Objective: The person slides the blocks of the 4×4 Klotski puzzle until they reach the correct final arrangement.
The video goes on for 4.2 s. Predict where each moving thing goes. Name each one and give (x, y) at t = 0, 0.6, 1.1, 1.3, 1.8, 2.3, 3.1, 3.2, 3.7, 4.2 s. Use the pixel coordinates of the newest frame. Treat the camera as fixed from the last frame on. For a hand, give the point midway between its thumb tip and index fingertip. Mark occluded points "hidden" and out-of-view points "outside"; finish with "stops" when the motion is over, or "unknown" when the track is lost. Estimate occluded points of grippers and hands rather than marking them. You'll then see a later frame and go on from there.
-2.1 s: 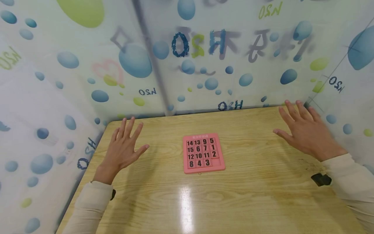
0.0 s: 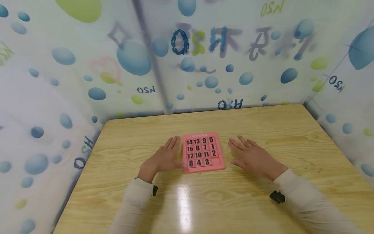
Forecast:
number 3 tile: (207, 162) (207, 162) (207, 162) (207, 162) (209, 161) (212, 161) (214, 161) (215, 161) hidden hidden
left hand: (180, 150) (187, 154) stops
right hand: (227, 153) (208, 168) (205, 172) (204, 172) (207, 172) (210, 172) unknown

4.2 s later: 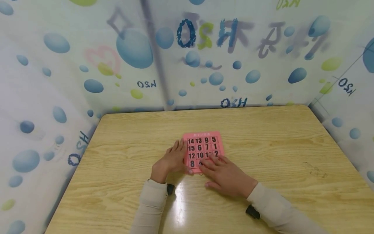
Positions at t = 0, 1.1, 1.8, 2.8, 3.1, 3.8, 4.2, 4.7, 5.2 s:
number 4 tile: (201, 163) hidden (207, 163) (209, 163) (210, 163) hidden hidden hidden hidden

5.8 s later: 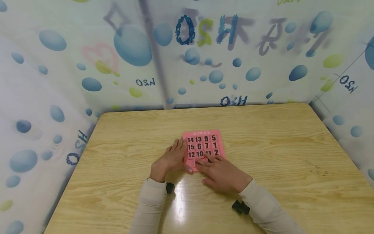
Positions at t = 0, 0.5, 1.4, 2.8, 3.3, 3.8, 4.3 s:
number 12 tile: (192, 155) (192, 155) (191, 155) (191, 159) (192, 162) stops
right hand: (195, 173) (198, 173) (192, 165) (189, 169) (189, 172) (189, 173) (187, 160)

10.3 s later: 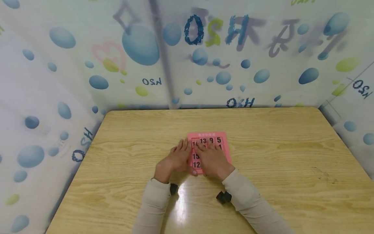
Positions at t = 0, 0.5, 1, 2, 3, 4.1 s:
number 13 tile: (203, 140) (203, 140) (203, 140) (203, 141) (198, 141) (195, 141)
right hand: (195, 154) (195, 158) (195, 157) (199, 150) (196, 151) (202, 146)

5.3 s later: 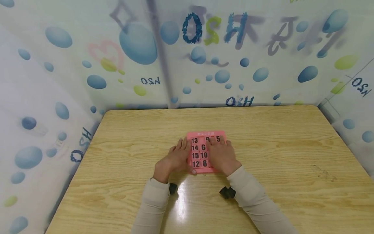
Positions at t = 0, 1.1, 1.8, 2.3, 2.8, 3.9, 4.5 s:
number 5 tile: (218, 138) (218, 138) (218, 139) (217, 139) (216, 139) (212, 139) (210, 139)
right hand: (204, 147) (199, 147) (212, 144) (214, 146) (212, 146) (207, 147) (205, 146)

